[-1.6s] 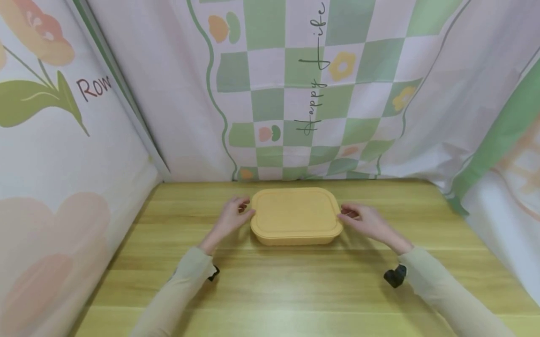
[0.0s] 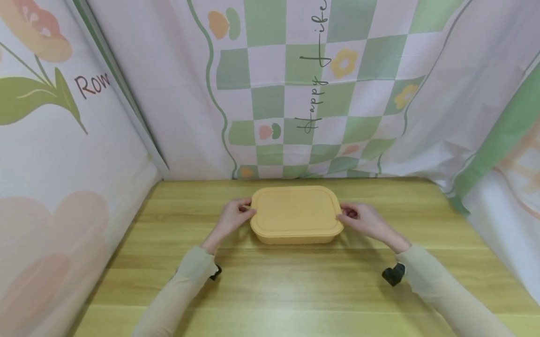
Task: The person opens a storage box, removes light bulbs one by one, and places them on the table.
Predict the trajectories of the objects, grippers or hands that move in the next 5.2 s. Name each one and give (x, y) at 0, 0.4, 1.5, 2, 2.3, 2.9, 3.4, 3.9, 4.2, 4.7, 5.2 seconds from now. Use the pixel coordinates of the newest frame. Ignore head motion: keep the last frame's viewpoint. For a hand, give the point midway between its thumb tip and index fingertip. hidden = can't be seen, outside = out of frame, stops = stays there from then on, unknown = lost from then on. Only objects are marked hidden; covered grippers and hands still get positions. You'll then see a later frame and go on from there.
yellow plastic box lid: (296, 211) (296, 209) (281, 205) (267, 207) (257, 207) (234, 207) (216, 211) (199, 213) (192, 216) (188, 223) (186, 224)
left hand: (266, 205) (265, 205) (250, 198) (237, 199) (226, 199) (204, 200) (189, 202) (172, 206) (165, 214) stops
right hand: (348, 212) (349, 209) (335, 211) (320, 212) (310, 212) (286, 215) (268, 219) (251, 222) (243, 228) (234, 234) (231, 234)

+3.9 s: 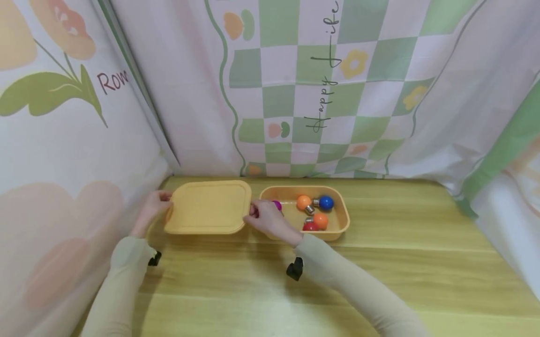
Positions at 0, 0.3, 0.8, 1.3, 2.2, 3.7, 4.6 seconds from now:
yellow plastic box lid: (209, 207) (202, 210) (198, 216) stops
left hand: (183, 200) (176, 207) (171, 209) (173, 208) (174, 209) (200, 193) (241, 194)
right hand: (258, 217) (251, 222) (241, 228) (239, 229) (242, 231) (241, 217) (284, 209)

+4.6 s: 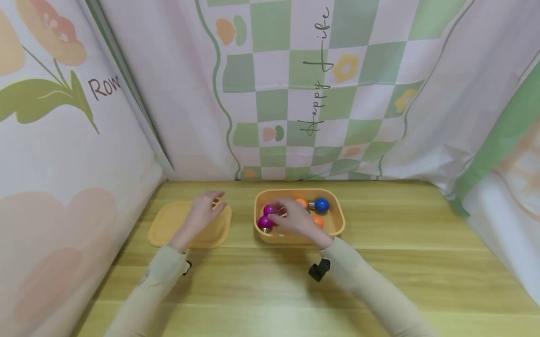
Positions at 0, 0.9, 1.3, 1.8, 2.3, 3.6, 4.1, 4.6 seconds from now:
orange light bulb: (317, 222) (317, 222) (317, 222) (315, 222) (314, 220) (326, 208) (340, 201) (353, 199)
left hand: (236, 198) (264, 210) (269, 211) (271, 214) stops
right hand: (280, 212) (315, 213) (321, 218) (326, 221) (325, 221) (339, 209) (351, 202) (363, 199)

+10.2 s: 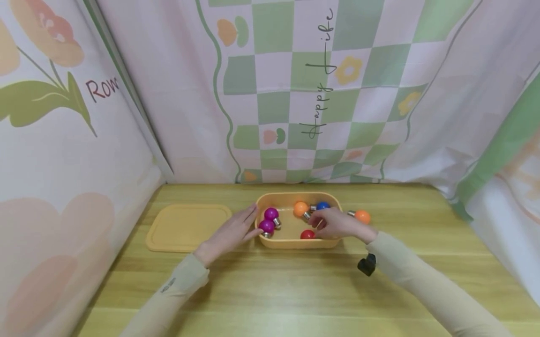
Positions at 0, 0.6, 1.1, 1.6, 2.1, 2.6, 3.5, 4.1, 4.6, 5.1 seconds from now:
red light bulb: (308, 235) (308, 235) (308, 234) (309, 229) (317, 218) (332, 206) (360, 202) (370, 202) (373, 204) (372, 208)
right hand: (322, 231) (320, 234) (319, 235) (319, 228) (326, 218) (342, 205) (370, 199) (381, 199) (385, 202) (384, 206)

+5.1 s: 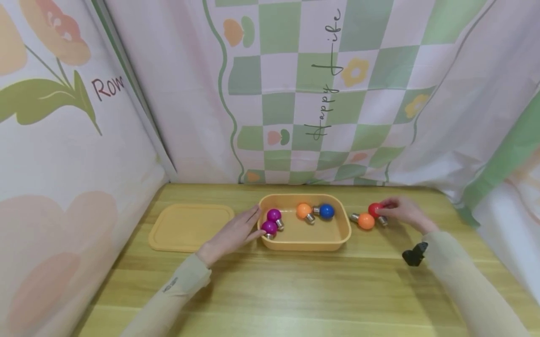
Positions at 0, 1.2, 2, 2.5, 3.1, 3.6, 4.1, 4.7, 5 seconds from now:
right hand: (388, 209) (386, 211) (388, 210) (392, 207) (381, 197) (364, 197) (346, 201) (335, 207) (334, 209)

